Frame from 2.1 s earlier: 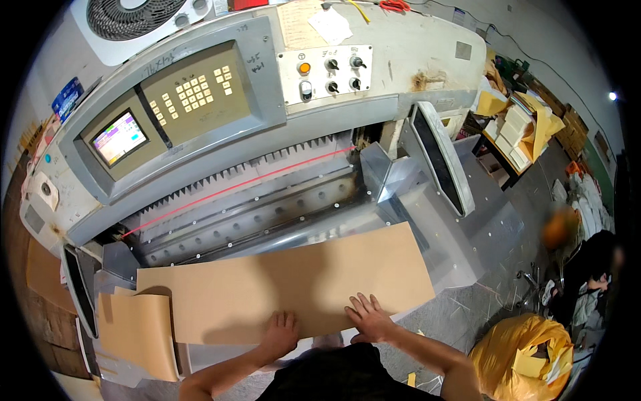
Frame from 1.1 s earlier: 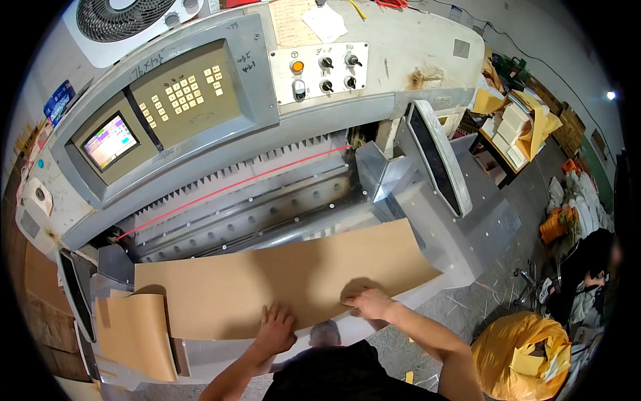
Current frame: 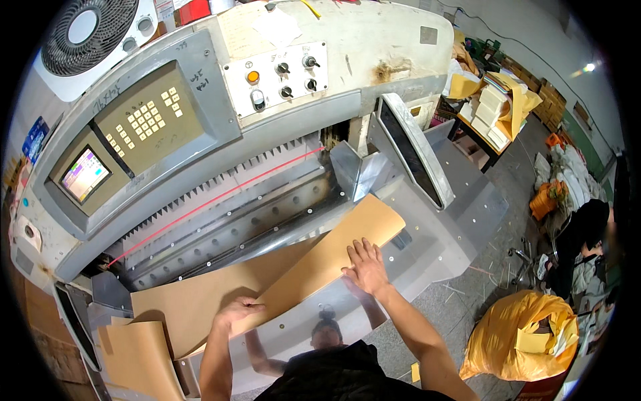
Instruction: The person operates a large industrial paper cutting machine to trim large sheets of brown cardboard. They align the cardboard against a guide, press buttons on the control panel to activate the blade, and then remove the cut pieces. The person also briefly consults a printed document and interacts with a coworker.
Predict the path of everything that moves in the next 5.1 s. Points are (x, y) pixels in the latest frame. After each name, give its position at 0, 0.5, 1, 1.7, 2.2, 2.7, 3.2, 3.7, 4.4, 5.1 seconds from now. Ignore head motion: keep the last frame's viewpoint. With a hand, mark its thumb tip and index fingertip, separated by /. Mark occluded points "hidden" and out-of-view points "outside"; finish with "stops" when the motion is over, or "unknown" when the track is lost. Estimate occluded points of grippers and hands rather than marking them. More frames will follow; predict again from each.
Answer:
long brown cardboard sheet: (280, 281) (280, 276) (277, 284) (268, 287) (270, 287) (270, 286) (270, 287) (269, 287) (284, 281) (326, 253)
left hand: (264, 309)/(262, 311) (296, 321)/(291, 310) (268, 339)/(268, 322) (244, 349)/(242, 334) (244, 349)/(242, 334) (243, 349)/(242, 334) (243, 349)/(242, 334) (243, 349)/(241, 334) (259, 331)/(247, 317) (349, 305)/(338, 285)
right hand: (344, 271)/(352, 247) (361, 279)/(382, 249) (368, 294)/(367, 282) (357, 301)/(352, 282) stops

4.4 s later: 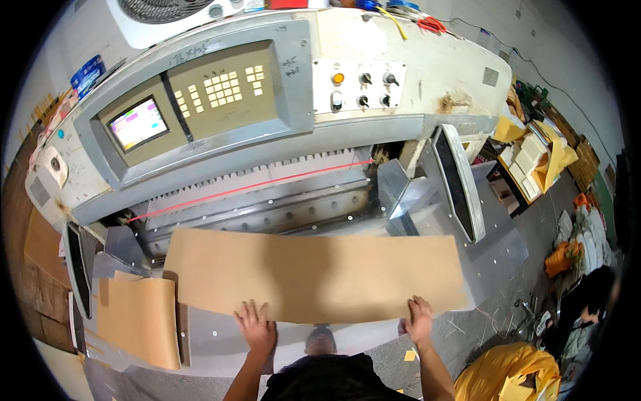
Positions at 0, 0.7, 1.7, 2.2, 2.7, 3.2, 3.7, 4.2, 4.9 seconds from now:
long brown cardboard sheet: (316, 278) (359, 261) (379, 247) (371, 239) (369, 231) (278, 240) stops
left hand: (272, 321)/(264, 305) (366, 315)/(361, 294) (347, 318)/(344, 298) (287, 337)/(283, 323) (269, 335)/(265, 326) (237, 341)/(234, 333) stops
right hand: (405, 319)/(410, 303) (392, 366)/(390, 352) (368, 336)/(378, 320) (366, 334)/(376, 315) (368, 321)/(377, 305) (243, 141)/(241, 124) (237, 134)/(239, 119) (263, 136)/(266, 120) (320, 241)/(322, 226)

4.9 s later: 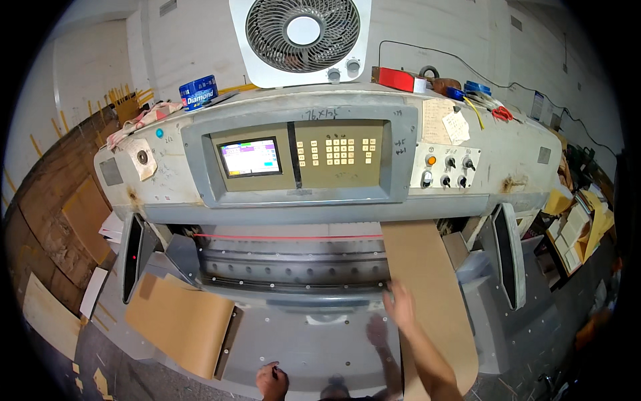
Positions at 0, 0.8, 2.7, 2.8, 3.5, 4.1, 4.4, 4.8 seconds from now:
long brown cardboard sheet: (429, 291) (449, 301) (454, 290) (455, 290) (446, 281) (440, 273) (440, 274) (438, 278)
left hand: (277, 371)/(274, 367) (286, 368)/(283, 361) (398, 339)/(398, 317) (398, 338)/(398, 316) (396, 321)/(391, 301) (402, 338)/(400, 319) (402, 330)/(400, 312) (403, 331)/(401, 313)
right hand: (386, 296)/(391, 283) (408, 335)/(422, 327) (406, 374)/(424, 364) (406, 373)/(424, 363) (403, 362)/(419, 349) (406, 351)/(420, 339) (408, 364)/(423, 353) (407, 371)/(424, 357)

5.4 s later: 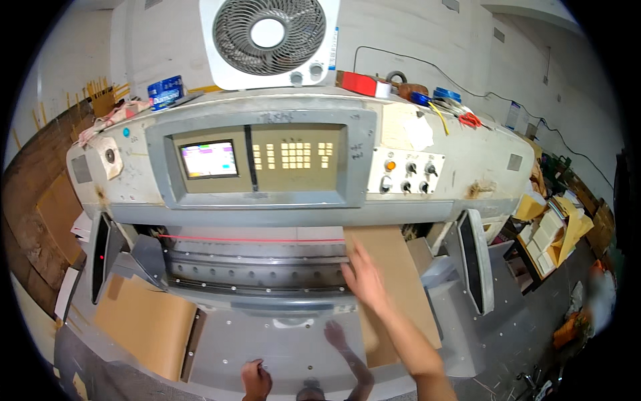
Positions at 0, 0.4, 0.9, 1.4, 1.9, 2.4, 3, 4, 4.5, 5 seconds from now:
long brown cardboard sheet: (393, 281) (393, 281) (393, 281) (393, 281) (387, 288) (394, 301) (412, 310) (429, 321) (439, 323) (441, 328)
left hand: (265, 368)/(263, 361) (249, 372)/(245, 366) (249, 374)/(246, 366) (249, 373)/(246, 367) (247, 375)/(245, 368) (287, 361)/(284, 350) (369, 351)/(370, 329) (369, 355)/(372, 335) (371, 356)/(376, 337) (373, 357)/(378, 339)
right hand: (346, 267)/(350, 256) (294, 184)/(298, 174) (289, 194)/(295, 185) (314, 204)/(322, 193) (380, 352)/(396, 337) (381, 385)/(399, 374) (379, 393)/(399, 385) (381, 393)/(402, 388) (385, 400)/(406, 394) outside

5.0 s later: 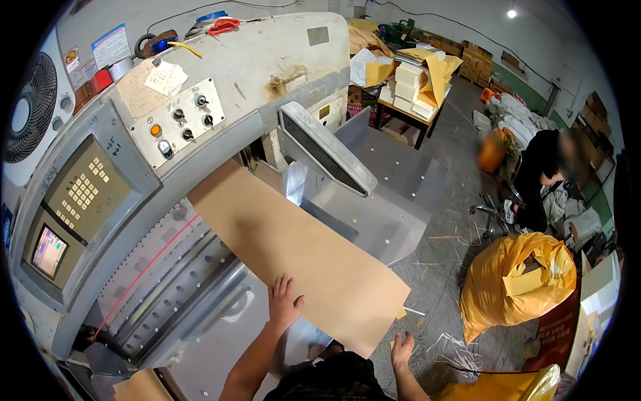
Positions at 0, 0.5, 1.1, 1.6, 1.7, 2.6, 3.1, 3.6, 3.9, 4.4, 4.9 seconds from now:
long brown cardboard sheet: (295, 256) (292, 256) (237, 267) (168, 289) (127, 295) (127, 295) (127, 295) (127, 295) (252, 254) (273, 245) (280, 242)
left hand: (302, 298)/(292, 280) (304, 299)/(293, 280) (301, 297)/(288, 279) (296, 302)/(283, 286) (284, 311)/(270, 295) (225, 376)/(213, 370) (225, 376)/(213, 369) (226, 374)/(212, 369) (235, 366)/(220, 360) (284, 337)/(272, 322) (294, 305)/(282, 287)
right hand: (396, 335)/(403, 333) (363, 361)/(364, 359) (401, 324)/(405, 318) (306, 281)/(304, 272) (269, 265)/(267, 256) (101, 220)/(101, 210) (130, 213)/(131, 203) (195, 255)/(193, 243) (304, 295)/(307, 276) stops

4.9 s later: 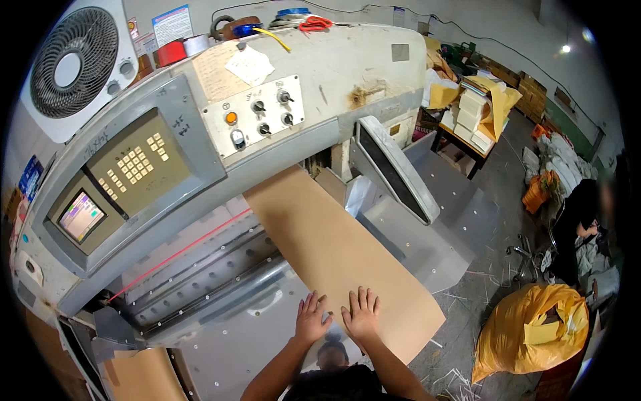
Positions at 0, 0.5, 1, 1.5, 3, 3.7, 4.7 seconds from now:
long brown cardboard sheet: (339, 256) (342, 254) (344, 257) (339, 265) stops
left hand: (331, 317)/(323, 297) (331, 316)/(321, 295) (327, 312)/(319, 290) (324, 308)/(316, 287) outside stops
right hand: (343, 310)/(353, 293) (341, 312)/(352, 296) (341, 313)/(352, 297) (347, 381)/(346, 377) (361, 351)/(362, 349) (357, 353)/(357, 350) (353, 359)/(355, 356)

